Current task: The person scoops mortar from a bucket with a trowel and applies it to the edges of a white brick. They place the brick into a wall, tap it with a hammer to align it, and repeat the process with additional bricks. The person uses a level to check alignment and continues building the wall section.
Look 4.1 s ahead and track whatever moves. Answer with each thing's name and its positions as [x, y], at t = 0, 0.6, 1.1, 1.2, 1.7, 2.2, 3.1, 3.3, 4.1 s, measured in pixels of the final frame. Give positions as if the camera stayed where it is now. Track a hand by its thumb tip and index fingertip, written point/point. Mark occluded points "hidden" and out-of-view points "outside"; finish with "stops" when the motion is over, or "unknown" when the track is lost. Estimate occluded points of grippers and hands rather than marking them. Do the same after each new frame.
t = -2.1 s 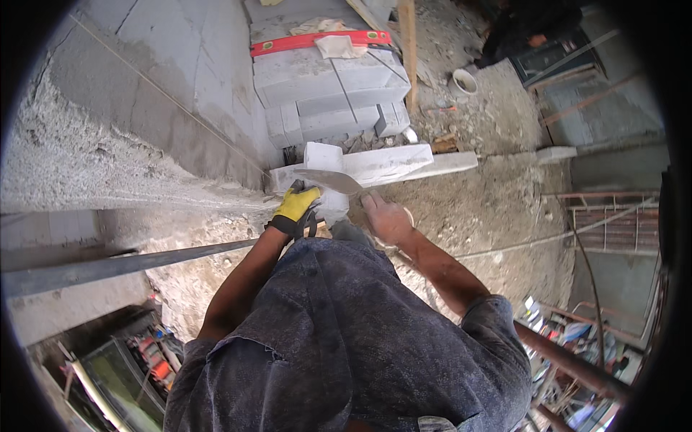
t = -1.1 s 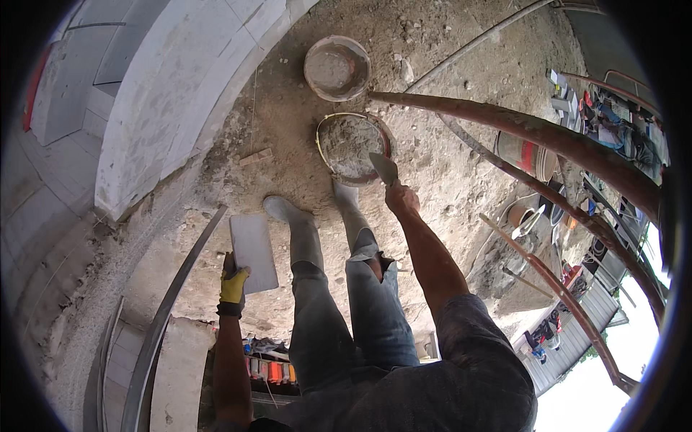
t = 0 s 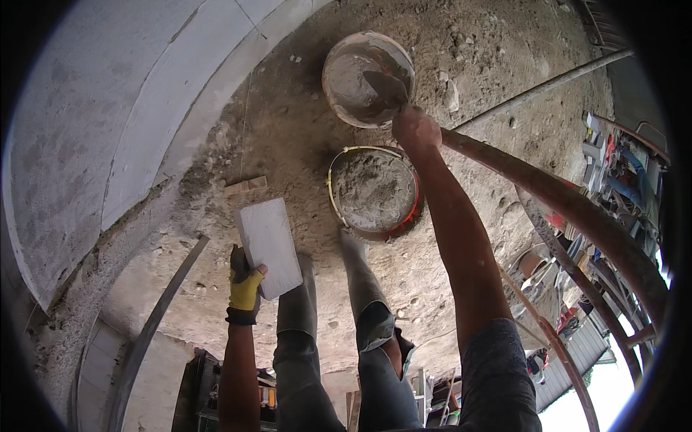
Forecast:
white brick: [269, 247] [278, 159] [342, 123] [343, 117] [335, 118] [342, 147] [325, 114] [314, 118] [302, 136]
steel trowel: [390, 92] [374, 102] [372, 94] [374, 114] [414, 153] [409, 110] [422, 148] [451, 94] [377, 153]
left hand: [263, 269]/[245, 244] [256, 169]/[252, 156] [321, 104]/[323, 107] [319, 92]/[325, 99] [308, 100]/[311, 109] [316, 128]/[320, 126] [317, 89]/[305, 98] [294, 104]/[292, 107] [281, 120]/[282, 132]
right hand: [399, 117]/[405, 116] [393, 128]/[390, 133] [403, 160]/[411, 143] [396, 178]/[404, 159] [429, 202]/[441, 187] [430, 153]/[435, 142] [447, 224]/[447, 213] [426, 147]/[440, 139] [403, 207]/[408, 197]

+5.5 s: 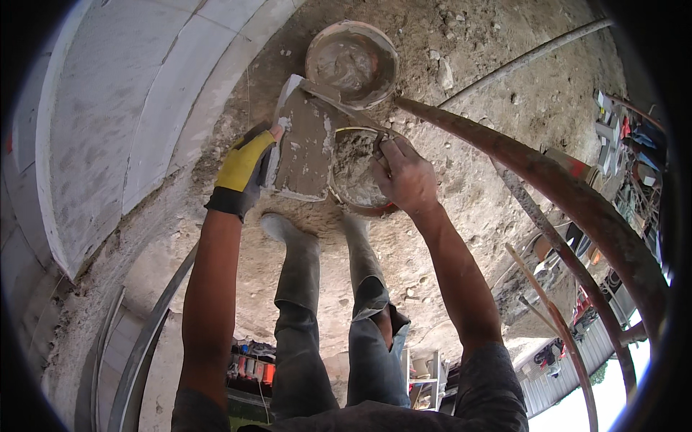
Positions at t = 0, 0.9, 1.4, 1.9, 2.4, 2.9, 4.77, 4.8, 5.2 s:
white brick: [302, 143] [293, 161] [267, 149] [261, 148] [306, 119] [321, 95] [304, 115] [302, 122] [264, 386]
steel trowel: [351, 114] [354, 179] [363, 112] [357, 81] [375, 118] [389, 103] [366, 76] [364, 85] [364, 85]
left hand: [271, 129]/[276, 129] [276, 207]/[260, 165] [261, 196]/[240, 166] [253, 189]/[237, 164] [291, 155]/[275, 123] [302, 132]/[291, 98] [260, 133]/[276, 118] [261, 144]/[281, 126] [248, 395]/[272, 370]
right hand: [378, 162]/[386, 155] [374, 233]/[387, 222] [377, 166]/[388, 158] [356, 86]/[357, 91] [398, 166]/[407, 152] [410, 153]/[421, 143] [374, 113]/[384, 84] [370, 131]/[383, 96] outside/[373, 368]

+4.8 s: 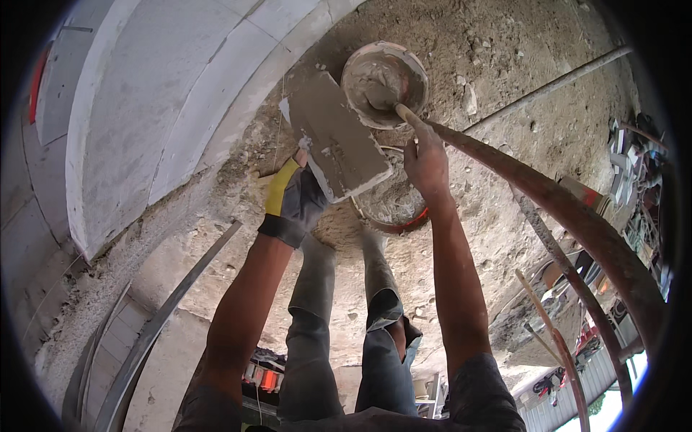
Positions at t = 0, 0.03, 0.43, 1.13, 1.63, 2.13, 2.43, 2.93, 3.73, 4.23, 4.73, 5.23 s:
white brick: [336, 136] [335, 143] [288, 381] hidden [41, 282] [51, 277] [54, 280] [58, 267] [77, 252] [82, 264] [95, 242] [96, 253]
left hand: [295, 149]/[310, 136] [296, 160]/[314, 145] [267, 391]/[295, 368] [135, 326]/[138, 314] [114, 260]/[123, 256] [90, 269]/[96, 265] [106, 252]/[107, 246] [102, 267]/[106, 256] [119, 236]/[121, 228] [114, 256]/[116, 237] [145, 239]/[146, 227] [140, 250]/[144, 229]
right hand: [399, 138]/[410, 111] [395, 155]/[409, 122] outside/[398, 360] unknown

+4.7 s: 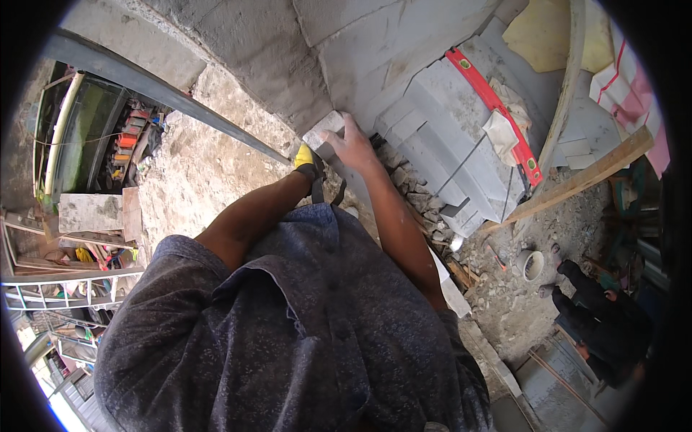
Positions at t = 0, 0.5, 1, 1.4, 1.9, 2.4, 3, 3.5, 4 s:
left hand: [307, 141]/[313, 139] [302, 141]/[314, 142] [296, 144]/[305, 155] [302, 142]/[304, 155] [303, 135]/[305, 145] [308, 137]/[303, 141] [321, 180]/[315, 172] [317, 183]/[313, 173] [297, 141]/[296, 154]
right hand: [319, 133]/[338, 114] [315, 134]/[335, 112] [316, 133]/[335, 112] [314, 135]/[332, 113] [316, 131]/[337, 112] [316, 132]/[342, 113] [336, 149]/[343, 138] [342, 140]/[344, 128] [411, 159]/[412, 157]

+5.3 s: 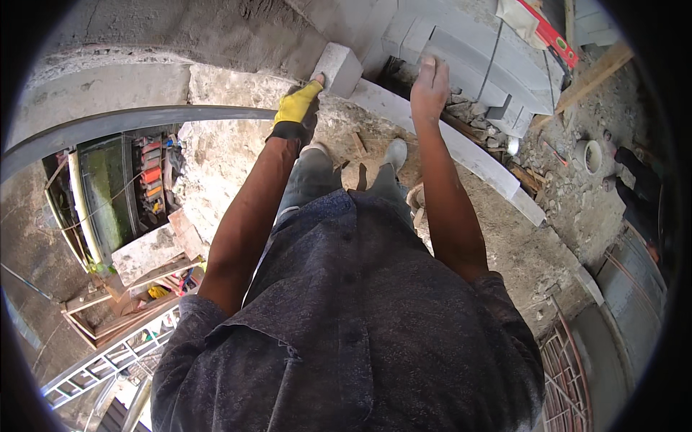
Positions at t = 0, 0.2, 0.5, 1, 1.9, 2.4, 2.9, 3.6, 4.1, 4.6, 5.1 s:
rough-edged white brick: hidden hidden hidden hidden [454, 361] [454, 361] [454, 361] [454, 361] [454, 361] [453, 355] [478, 391]
white brick: hidden hidden hidden hidden [443, 365] [443, 365] [443, 365] [443, 365] [443, 365] [442, 361] [473, 400]
left hand: [319, 79]/[320, 96] [324, 79]/[320, 88] [330, 76]/[323, 84] [255, 257]/[262, 265] [292, 170]/[301, 158] [339, 283]/[347, 263] [343, 300]/[347, 289] [469, 358]/[478, 355] [459, 363]/[462, 361] [455, 352]/[456, 354] [479, 393]/[475, 388]
right hand: [425, 63]/[427, 60] [415, 156]/[418, 153] [366, 222]/[364, 226] [330, 269]/[324, 266] [293, 273]/[291, 271] [284, 326]/[289, 325] [319, 391]/[324, 394] [360, 381]/[357, 379] [436, 375]/[438, 377] [438, 364]/[438, 366] [464, 402]/[466, 406]

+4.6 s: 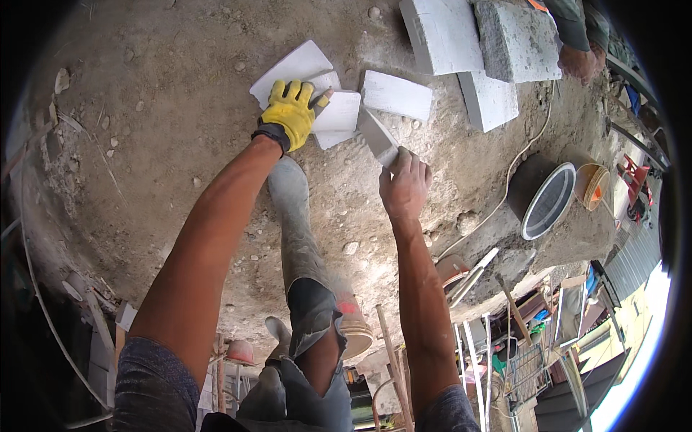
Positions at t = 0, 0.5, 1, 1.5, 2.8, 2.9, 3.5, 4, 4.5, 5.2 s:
rough-edged white brick: [328, 110] [137, 419] outside outside [343, 425] [341, 426] outside [293, 424] [218, 418] [190, 405]
white brick: [378, 136] outside outside outside [320, 419] [314, 426] outside outside [209, 423] outside
left hand: [304, 132]/[320, 96] outside/[155, 406] outside outside [352, 429]/[340, 422] [349, 430]/[338, 424] outside [295, 427]/[293, 424] [224, 421]/[217, 417] [201, 405]/[191, 404]
right hand: [390, 168]/[403, 151] outside outside outside [318, 422]/[326, 418] [310, 429]/[320, 426] outside outside [205, 427]/[207, 420] outside

